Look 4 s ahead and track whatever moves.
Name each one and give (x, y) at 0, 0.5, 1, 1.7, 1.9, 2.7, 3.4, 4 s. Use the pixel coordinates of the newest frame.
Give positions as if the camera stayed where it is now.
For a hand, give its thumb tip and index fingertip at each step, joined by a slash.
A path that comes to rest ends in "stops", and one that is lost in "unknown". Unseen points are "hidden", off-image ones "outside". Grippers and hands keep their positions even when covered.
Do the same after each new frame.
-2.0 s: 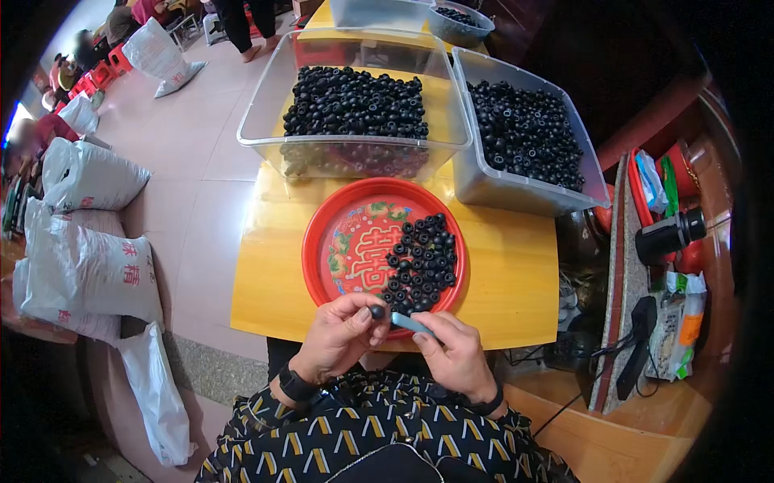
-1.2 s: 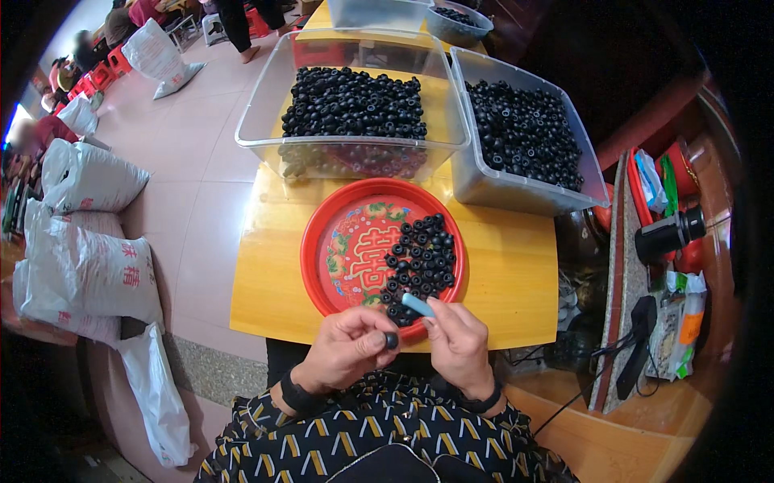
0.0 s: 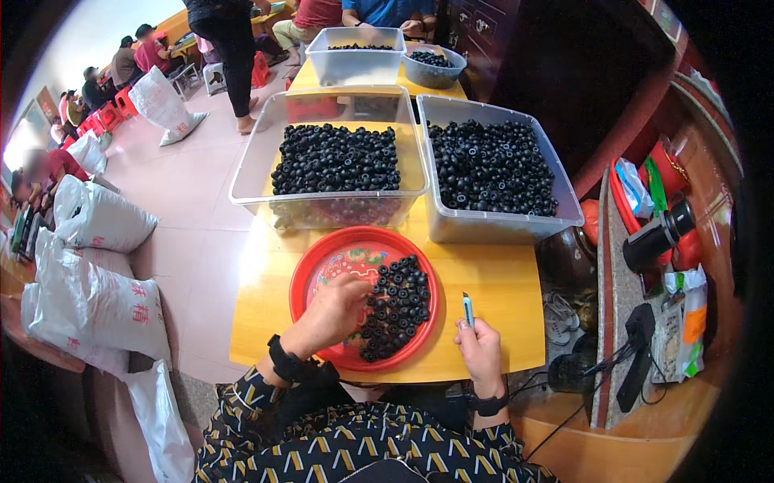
small knife with light blue handle: (468, 313) (462, 319) (409, 349) (378, 350) (369, 359) (403, 329) (382, 349) (459, 318)
black plastic bead: hidden hidden (363, 360) (344, 348) (343, 348) (353, 373) (365, 365) hidden
left hand: (365, 303)/(371, 288) (352, 335)/(363, 312) (351, 357)/(366, 349) (338, 349)/(344, 334) (335, 349)/(338, 338) (347, 377)/(352, 366) (357, 366)/(365, 357) (261, 144)/(281, 147)
right hand: (462, 323)/(456, 332) (456, 329)/(454, 340) (395, 361)/(397, 352) (387, 364)/(386, 340) (383, 370)/(378, 348) (412, 346)/(411, 325) (371, 364)/(366, 349) (450, 332)/(444, 327)

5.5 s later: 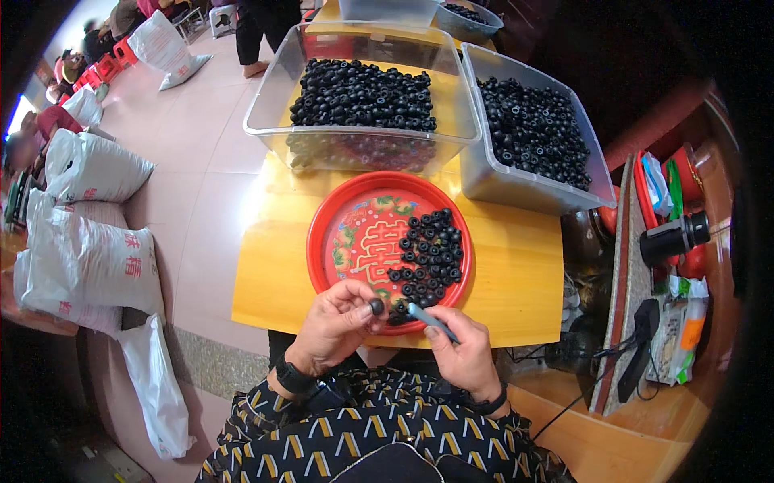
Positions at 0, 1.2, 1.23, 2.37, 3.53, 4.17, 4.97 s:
small knife with light blue handle: (427, 319) (419, 296) (431, 284) (426, 305) (479, 295) (474, 297) (396, 323)
black plastic bead: (376, 307) (384, 349) (392, 362) (402, 324) hidden hidden hidden
left hand: (367, 310)/(371, 297) (375, 350)/(383, 340) (377, 352)/(385, 342) (388, 320)/(398, 311) (386, 325)/(395, 310) (384, 321)/(400, 306) (355, 298)/(366, 287)
right hand: (429, 328)/(432, 310) (428, 318)/(432, 295) (437, 311)/(442, 289) (423, 323)/(416, 313) (473, 307)/(466, 307) (467, 307)/(462, 312) (407, 339)/(409, 313)

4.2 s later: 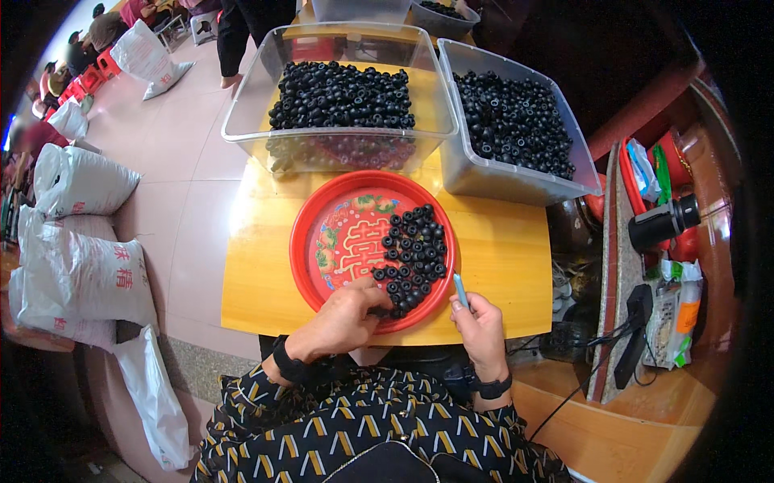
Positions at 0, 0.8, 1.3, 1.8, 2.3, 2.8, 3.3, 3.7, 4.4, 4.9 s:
small knife with light blue handle: (461, 292) (382, 321) (382, 317) (382, 317) (383, 317) (437, 272) (392, 307) (418, 299) (454, 298) (441, 308)
black plastic bead: hidden (353, 300) (358, 303) (358, 303) (358, 304) (369, 334) (376, 317) (380, 303) hidden hidden
left hand: (371, 320)/(386, 304) (340, 299)/(350, 287) (342, 298)/(351, 291) (345, 301)/(353, 292) (346, 303)/(353, 292) (354, 328)/(366, 320) (364, 317)/(374, 307) (366, 294)/(374, 292) (374, 310)/(375, 298) (367, 321)/(372, 306)
right hand: (454, 303)/(450, 307) (394, 337)/(395, 310) (393, 334)/(395, 307) (395, 334)/(397, 306) (395, 333)/(397, 304) (438, 291)/(441, 271) (377, 323)/(378, 304) (410, 316)/(403, 309) (444, 312)/(437, 308) (431, 318)/(427, 315)

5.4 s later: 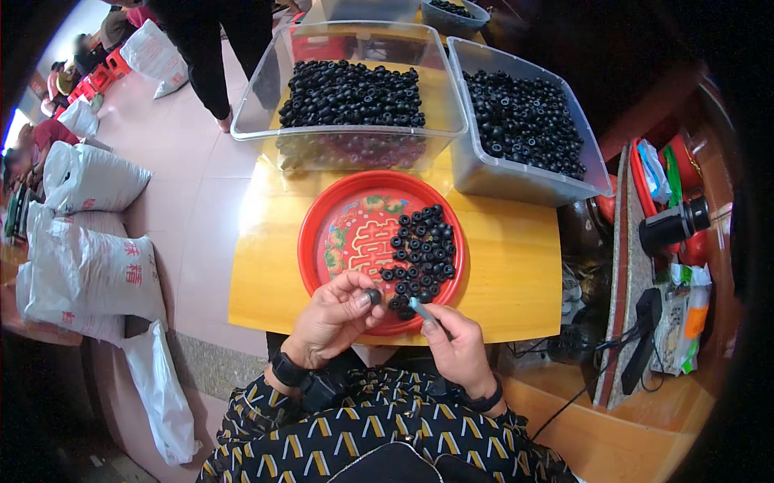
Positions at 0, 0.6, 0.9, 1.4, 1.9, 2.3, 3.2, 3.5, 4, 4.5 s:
small knife with light blue handle: (424, 313) (407, 317) (398, 320) (391, 322) (430, 287) (404, 306) (482, 295) (467, 297) (421, 313) (397, 322)
black plastic bead: (374, 296) (371, 307) (372, 308) (365, 313) (377, 321) (387, 320) hidden hidden hidden hidden
left hand: (366, 300)/(373, 286) (358, 302)/(369, 294) (357, 306)/(370, 296) (351, 313)/(363, 301) (365, 323)/(377, 314) (376, 319)/(385, 310) (378, 256)/(381, 241) (383, 288)/(386, 270) (371, 303)/(379, 286) (356, 303)/(366, 293)

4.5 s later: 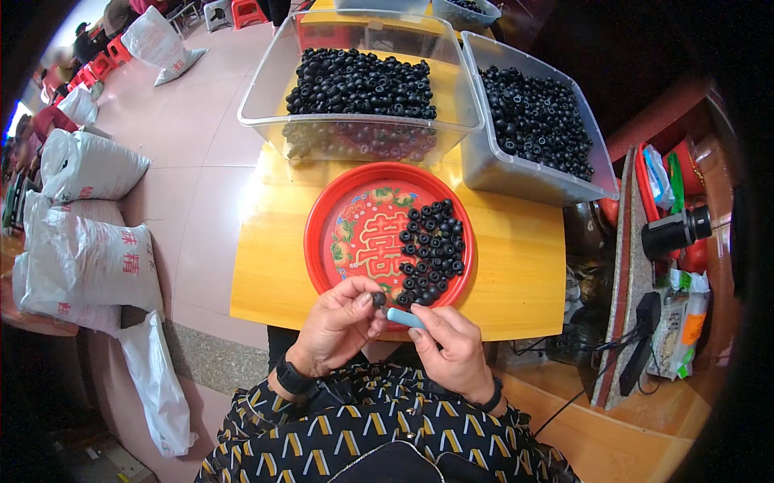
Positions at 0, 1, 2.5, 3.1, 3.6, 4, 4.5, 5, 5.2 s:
small knife with light blue handle: (405, 318) (410, 319) (417, 302) (416, 303) (441, 298) (512, 277) (498, 286) (493, 290) (494, 291)
black plastic bead: (379, 298) (384, 308) (386, 311) (391, 314) (424, 316) hidden hidden hidden hidden
left hand: (365, 297)/(375, 287) (370, 307)/(381, 297) (370, 310)/(383, 297) (376, 314)/(389, 304) (411, 313)/(420, 306) (348, 150)/(355, 145) (402, 292)/(401, 281) (392, 305)/(400, 285) (397, 304)/(402, 286)
right hand: (415, 333)/(418, 307) (422, 331)/(420, 307) (402, 319)/(401, 294) (408, 319)/(400, 302) (426, 315)/(418, 306) (498, 289)/(491, 286) (490, 290)/(487, 294) stops

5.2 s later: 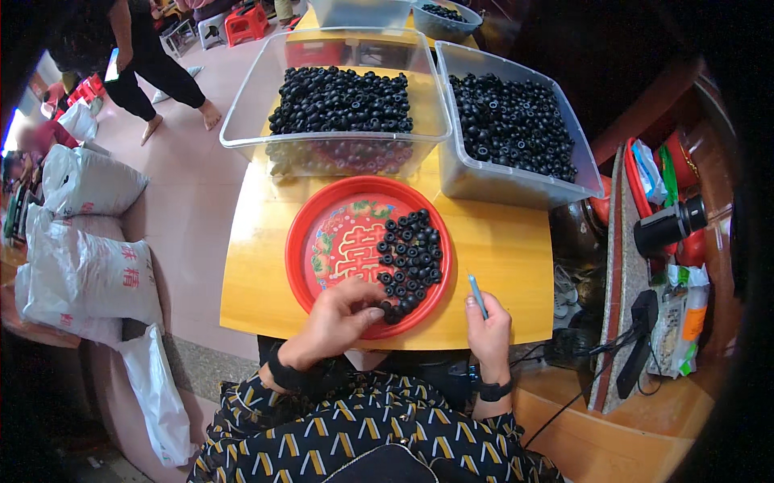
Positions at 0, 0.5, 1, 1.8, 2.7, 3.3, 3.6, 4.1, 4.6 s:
small knife with light blue handle: (478, 298) (397, 322) (381, 327) (412, 287) (417, 306) (407, 307) (412, 305) (396, 308) (408, 312)
black plastic bead: (386, 307) (350, 311) (353, 321) (358, 337) (373, 319) (385, 321) (379, 311) (377, 325) (372, 316)
left hand: (376, 313)/(380, 295) (338, 311)/(348, 299) unknown
right hand: (470, 301)/(468, 301) (402, 332)/(406, 317) (391, 338)/(394, 319) (420, 308)/(424, 290) (404, 321)/(402, 316) (397, 325)/(394, 316) (406, 322)/(402, 312) (378, 325)/(382, 315) (403, 322)/(403, 302)

